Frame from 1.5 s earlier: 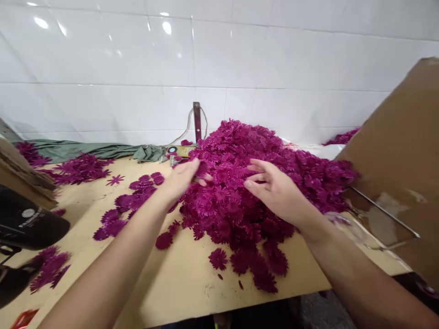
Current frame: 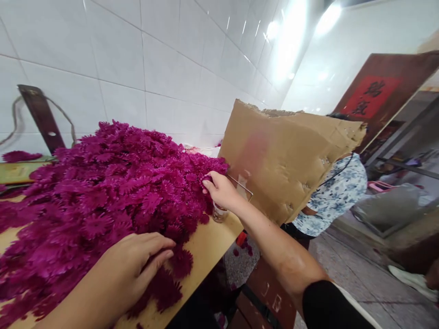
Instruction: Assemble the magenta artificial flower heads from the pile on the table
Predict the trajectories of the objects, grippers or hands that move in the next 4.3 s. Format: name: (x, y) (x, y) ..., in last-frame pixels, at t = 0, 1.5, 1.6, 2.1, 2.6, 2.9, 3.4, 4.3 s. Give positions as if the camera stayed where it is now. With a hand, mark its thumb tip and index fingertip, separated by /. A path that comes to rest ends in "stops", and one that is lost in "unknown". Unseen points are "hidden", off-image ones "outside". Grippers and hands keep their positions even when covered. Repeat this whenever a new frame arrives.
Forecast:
stack of magenta fabric petals: (207, 181) (127, 211) (124, 201) (146, 192) (132, 194) (137, 196) (140, 196) (136, 199)
left hand: (172, 252)/(177, 250) (124, 202)/(132, 202) (120, 194)/(126, 199) (82, 195)/(94, 180) (137, 197)/(140, 185) (130, 194)/(133, 200) (74, 196)/(86, 173) (59, 171)/(62, 175)
right hand: (204, 182)/(204, 186) (122, 199)/(125, 213) (116, 205)/(127, 210) (137, 196)/(137, 193) (137, 183)/(147, 197) (133, 195)/(135, 202) (133, 195)/(129, 194) (131, 199)/(125, 192)

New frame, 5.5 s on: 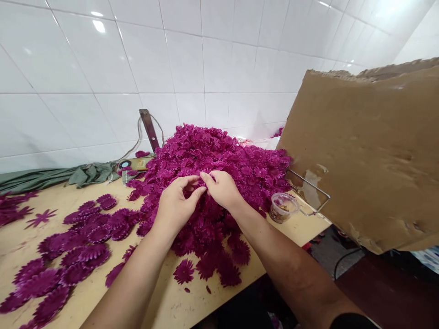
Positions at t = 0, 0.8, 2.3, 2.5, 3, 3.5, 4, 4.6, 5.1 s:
stack of magenta fabric petals: (198, 183) (197, 191) (187, 189) (182, 190) (173, 181) (179, 183) (180, 185) (180, 207) (175, 203)
left hand: (202, 187)/(200, 179) (159, 165)/(167, 162) (189, 180)/(187, 185) (192, 185)/(186, 186) (174, 172)/(170, 171) (186, 172)/(178, 189) (194, 186)/(186, 190) (185, 204)/(179, 209) (181, 199)/(183, 198)
right hand: (200, 174)/(209, 188) (193, 190)/(195, 192) (190, 187)/(189, 190) (186, 189)/(183, 190) (199, 189)/(205, 192) (187, 178)/(191, 168) (183, 177)/(183, 179) (213, 149)/(213, 146) (189, 171)/(202, 173)

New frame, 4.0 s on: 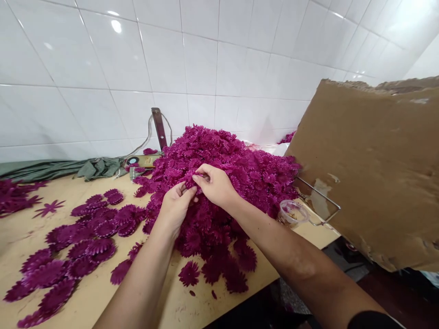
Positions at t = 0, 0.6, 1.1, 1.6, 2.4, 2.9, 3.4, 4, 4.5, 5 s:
stack of magenta fabric petals: (191, 185) (192, 207) (187, 203) (186, 202) (190, 181) (183, 180) (189, 179) (179, 185) (188, 187) (187, 188)
left hand: (206, 187)/(196, 191) (198, 205)/(191, 209) (195, 200)/(194, 198) (194, 198)/(193, 197) (193, 180)/(190, 178) (189, 176)/(185, 185) (194, 174)/(189, 187) (190, 178)/(183, 187) (198, 185)/(189, 194) (200, 191)/(193, 198)
right hand: (194, 178)/(194, 180) (225, 152)/(226, 148) (202, 172)/(214, 175) (203, 170)/(207, 178) (195, 177)/(201, 177) (185, 178)/(188, 167) (186, 172)/(187, 180) (198, 148)/(194, 150) (191, 178)/(190, 174) (191, 181)/(193, 186)

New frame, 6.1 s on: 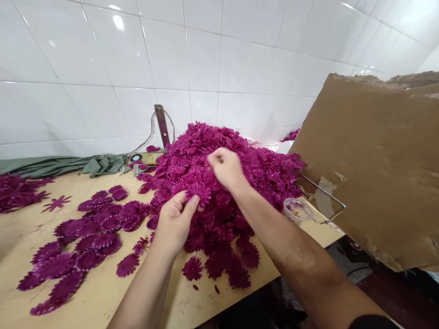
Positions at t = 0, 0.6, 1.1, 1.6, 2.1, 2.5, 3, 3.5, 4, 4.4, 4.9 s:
stack of magenta fabric petals: (198, 195) (190, 195) (195, 195) (195, 194) (204, 187) (200, 180) (194, 176) (139, 162) hidden hidden hidden
stack of magenta fabric petals: hidden hidden hidden hidden hidden hidden hidden (216, 190) (206, 180) (197, 184) (181, 183)
left hand: (204, 196)/(200, 206) (195, 188)/(192, 202) (201, 193)/(199, 202) (198, 189)/(202, 196) (218, 189)/(211, 185) (207, 186)/(198, 177) (195, 168)/(187, 173) (143, 160)/(141, 162) (198, 191)/(192, 187) (198, 181)/(192, 180) (183, 179)/(176, 183)
right hand: (211, 160)/(210, 163) (190, 201)/(193, 197) (196, 190)/(193, 195) (202, 186)/(202, 194) (196, 176)/(216, 189) (201, 182)/(210, 189) (198, 182)/(213, 192) (213, 200)/(222, 207) (204, 179)/(216, 189) (204, 177)/(214, 189) (199, 167)/(200, 152)

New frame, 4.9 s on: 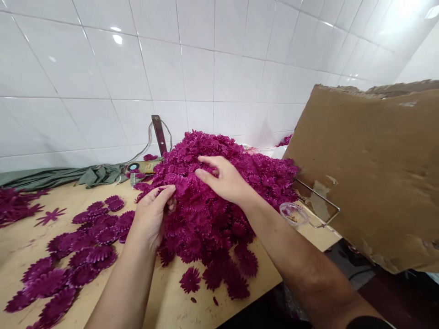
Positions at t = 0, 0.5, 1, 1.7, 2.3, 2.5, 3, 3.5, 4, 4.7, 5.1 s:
stack of magenta fabric petals: (177, 191) (182, 192) (173, 189) (182, 192) (169, 182) (178, 186) (188, 184) (187, 192) (189, 191) (187, 193) (184, 196)
left hand: (179, 187)/(172, 192) (194, 190)/(189, 187) (175, 185)/(168, 187) (195, 191)/(191, 185) (180, 178)/(175, 180) (187, 183)/(180, 190) (199, 188)/(194, 196) (197, 191)/(194, 189) (194, 187)/(188, 205) (195, 194)/(185, 206) (190, 187)/(182, 206)
right hand: (194, 175)/(196, 160) (186, 182)/(203, 192) (205, 170)/(210, 163) (185, 181)/(200, 192) (207, 164)/(214, 157) (183, 182)/(188, 177) (190, 176)/(190, 185) (195, 179)/(194, 177) (186, 188)/(190, 187) (193, 182)/(192, 180) (179, 205)/(188, 195)

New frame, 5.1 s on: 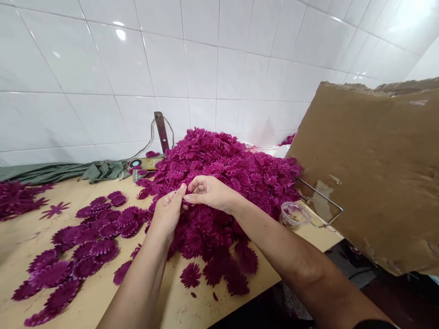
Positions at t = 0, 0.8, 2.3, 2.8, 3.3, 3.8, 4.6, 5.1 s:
stack of magenta fabric petals: (185, 193) (184, 195) (214, 187) (205, 186) (206, 189) (213, 188) (217, 191) (208, 190)
magenta fabric petal: hidden hidden hidden hidden hidden hidden (158, 167) (202, 189)
left hand: (192, 184)/(183, 203) (189, 199)/(185, 208) (171, 173)/(167, 165) (201, 184)/(202, 180) (204, 184)/(203, 186) unknown
right hand: (180, 202)/(189, 192) (217, 160)/(214, 149) (204, 192)/(206, 189) (203, 191)/(203, 190) (201, 179)/(214, 194) (206, 188)/(211, 194) (209, 194)/(213, 196) (207, 184)/(216, 197)

